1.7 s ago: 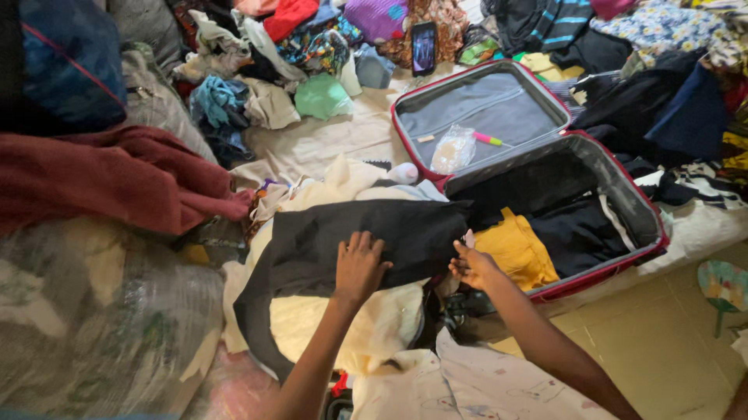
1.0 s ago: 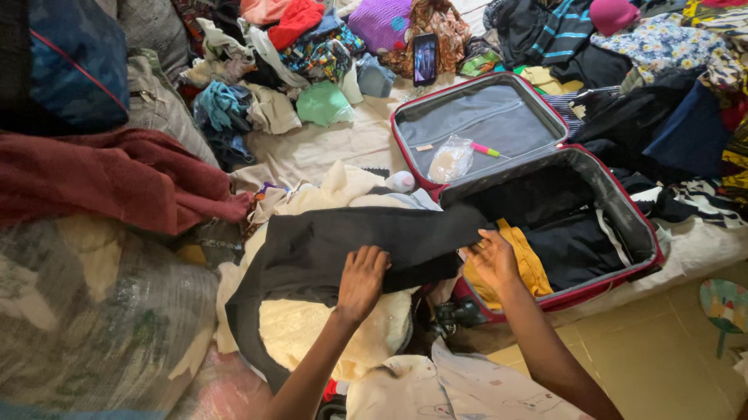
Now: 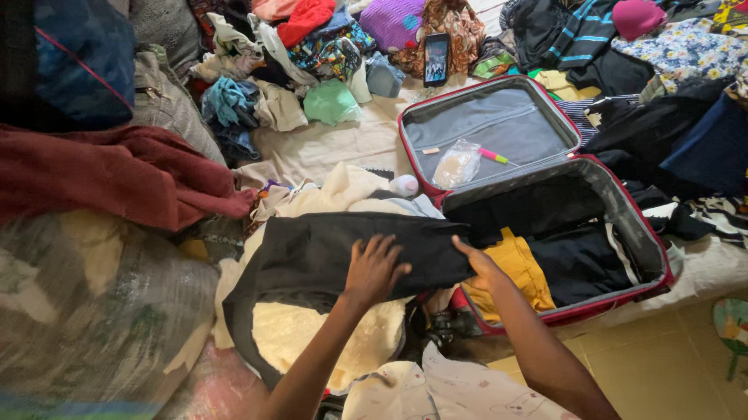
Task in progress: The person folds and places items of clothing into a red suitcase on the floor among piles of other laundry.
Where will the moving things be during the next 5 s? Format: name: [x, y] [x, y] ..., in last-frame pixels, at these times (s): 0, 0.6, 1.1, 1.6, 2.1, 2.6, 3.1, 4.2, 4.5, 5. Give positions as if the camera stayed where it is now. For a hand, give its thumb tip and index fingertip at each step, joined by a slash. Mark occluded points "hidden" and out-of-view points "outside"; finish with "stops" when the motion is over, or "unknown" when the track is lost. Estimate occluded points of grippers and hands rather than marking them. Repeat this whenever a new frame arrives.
black trousers: [341, 253] [352, 254] [359, 252] [350, 255] [360, 253] [356, 261] [348, 265] [346, 268] [327, 264] [313, 272]
left hand: [407, 267]/[399, 246] [451, 217]/[439, 224] [460, 214]/[449, 216] [453, 212]/[443, 213] [369, 207]/[356, 220] [286, 216]/[272, 221] [279, 222]/[265, 219] [263, 234]/[250, 247] [248, 271]/[262, 276] [249, 292]/[237, 276]
right hand: [455, 240]/[443, 245] [467, 246]/[460, 237] [469, 239]/[462, 229] [472, 219]/[461, 222] [471, 207]/[470, 211] [461, 219]/[464, 226] [460, 215]/[462, 223] [451, 225]/[463, 226] [341, 249]/[349, 227] [260, 293]/[260, 286]

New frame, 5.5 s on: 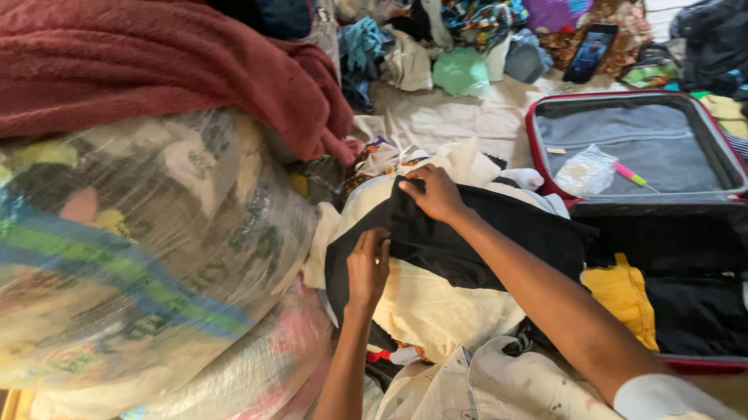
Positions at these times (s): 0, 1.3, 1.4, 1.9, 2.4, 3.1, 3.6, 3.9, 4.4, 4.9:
black trousers: [462, 239] [461, 235] [465, 236] [465, 236] [457, 240] [459, 237] [465, 239] [435, 232] stops
left hand: [387, 241]/[386, 233] [382, 240]/[381, 237] [381, 242]/[376, 238] [378, 241]/[372, 236] [379, 254]/[372, 235] [350, 252]/[359, 258] [324, 229]/[345, 231] [297, 231]/[325, 221] [292, 203]/[308, 190] [295, 199]/[305, 185]
right hand: [401, 187]/[407, 180] [417, 238]/[421, 210] [429, 270]/[435, 237] [451, 292]/[453, 284] [462, 324]/[454, 323] [415, 253]/[417, 218] [402, 280]/[405, 226] [409, 276]/[401, 230] [409, 275]/[393, 236] [398, 205]/[404, 183]

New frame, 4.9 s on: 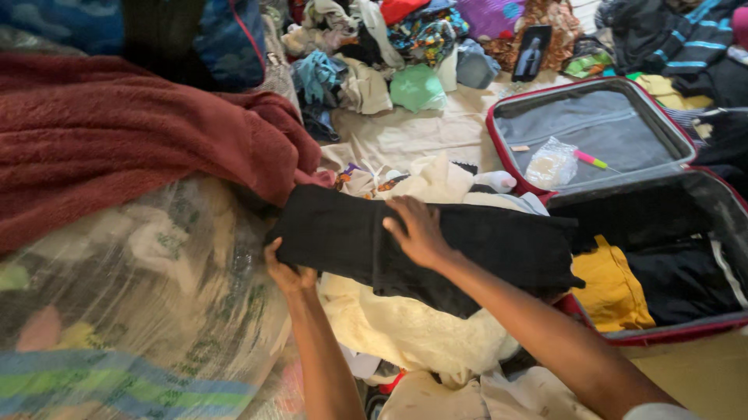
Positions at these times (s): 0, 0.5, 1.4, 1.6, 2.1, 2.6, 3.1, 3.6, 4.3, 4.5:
black trousers: [427, 251] [428, 247] [430, 246] [428, 248] [423, 248] [461, 237] [461, 252] [462, 248] [472, 254] [477, 250]
left hand: [278, 241]/[286, 224] [281, 244]/[286, 228] [281, 245]/[285, 227] [281, 241]/[285, 223] [262, 219]/[272, 198] [481, 264]/[474, 248] [494, 286]/[492, 264] [491, 288]/[493, 255] [511, 272]/[530, 234] [525, 280]/[534, 239]
right hand: [385, 229]/[388, 206] [385, 207]/[392, 201] [379, 216]/[380, 194] [377, 258]/[378, 223] [369, 250]/[380, 211] [437, 223]/[432, 215] [495, 211]/[502, 210] [512, 228]/[519, 226] [582, 257]/[573, 249] [580, 266]/[569, 255]

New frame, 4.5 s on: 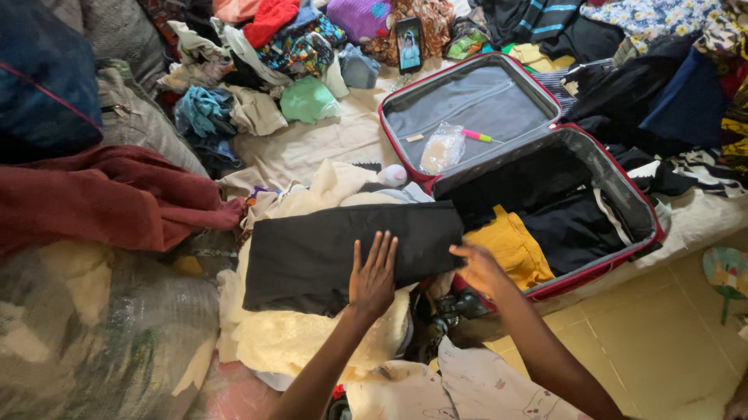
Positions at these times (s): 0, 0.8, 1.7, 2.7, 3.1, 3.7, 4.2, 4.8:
black trousers: [353, 254] [351, 250] [351, 251] [356, 250] [352, 256] [342, 262] [296, 302] [299, 299]
left hand: [393, 274]/[392, 233] [406, 203]/[390, 202] [412, 194]/[411, 193] [314, 241]/[281, 232] [279, 256]/[252, 255] [247, 268]/[249, 262] [203, 347]/[212, 340] [212, 333]/[216, 315]
right hand: [454, 245]/[447, 235] [449, 237]/[445, 225] [453, 231]/[451, 229] [377, 234]/[387, 205] [409, 223]/[430, 206] [428, 215]/[439, 219] [342, 232]/[358, 203] [274, 323]/[255, 295]

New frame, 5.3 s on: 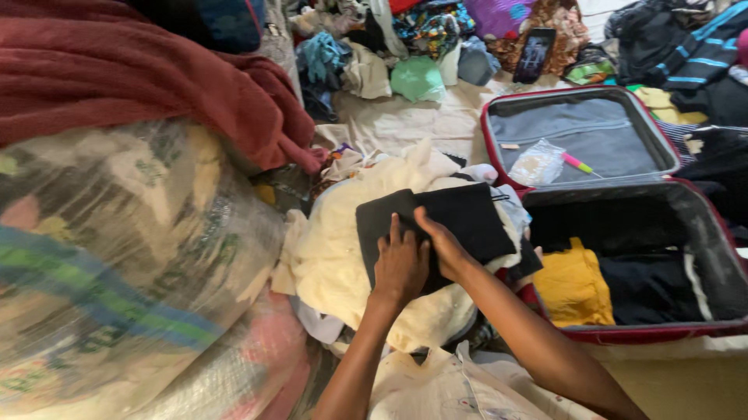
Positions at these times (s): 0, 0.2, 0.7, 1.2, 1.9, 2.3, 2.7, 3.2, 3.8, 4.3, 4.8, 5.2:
black trousers: [435, 237] [435, 239] [442, 238] [451, 236] [447, 243] [449, 243] [409, 260] [379, 266] [424, 250] [425, 248] [438, 241] [438, 241]
left hand: [423, 244]/[410, 231] [412, 246]/[397, 216] [429, 261]/[406, 213] [436, 283]/[409, 241] [405, 233]/[383, 227] [413, 229]/[407, 231] [379, 242]/[368, 233] [329, 252]/[309, 261] [435, 241]/[416, 234] [409, 233]/[373, 211] [458, 225]/[423, 190] [461, 226]/[435, 192]
right hand: [422, 213]/[404, 216] [415, 215]/[408, 216] [416, 226]/[422, 201] [408, 238]/[418, 200] [443, 232]/[445, 207] [445, 234]/[448, 208] [411, 249]/[412, 222] [386, 274]/[379, 236] [415, 281]/[409, 252] [438, 272]/[428, 244] [448, 278]/[448, 243] [456, 213]/[451, 222]

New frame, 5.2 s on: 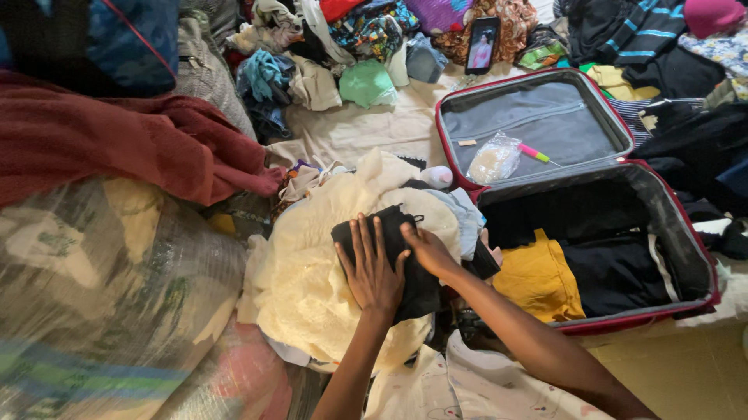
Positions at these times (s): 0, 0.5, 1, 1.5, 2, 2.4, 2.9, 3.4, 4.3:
black trousers: [389, 262] [389, 265] [424, 264] [443, 272] [516, 273] [553, 246] [550, 241] [537, 222] [540, 206]
left hand: [405, 248]/[373, 216] [367, 242]/[341, 232] [433, 241]/[393, 228] [421, 238]/[397, 225] [518, 255]/[486, 222] [556, 233]/[512, 205] [541, 235]/[513, 210] [537, 214]/[514, 194] [543, 209]/[527, 187]
right hand: [407, 229]/[407, 236] [405, 231]/[417, 235] [438, 230]/[430, 233] [475, 234]/[468, 235] [553, 242]/[545, 255] [577, 232]/[582, 221] [572, 231]/[572, 221] [556, 216]/[562, 214] [547, 202]/[545, 181]

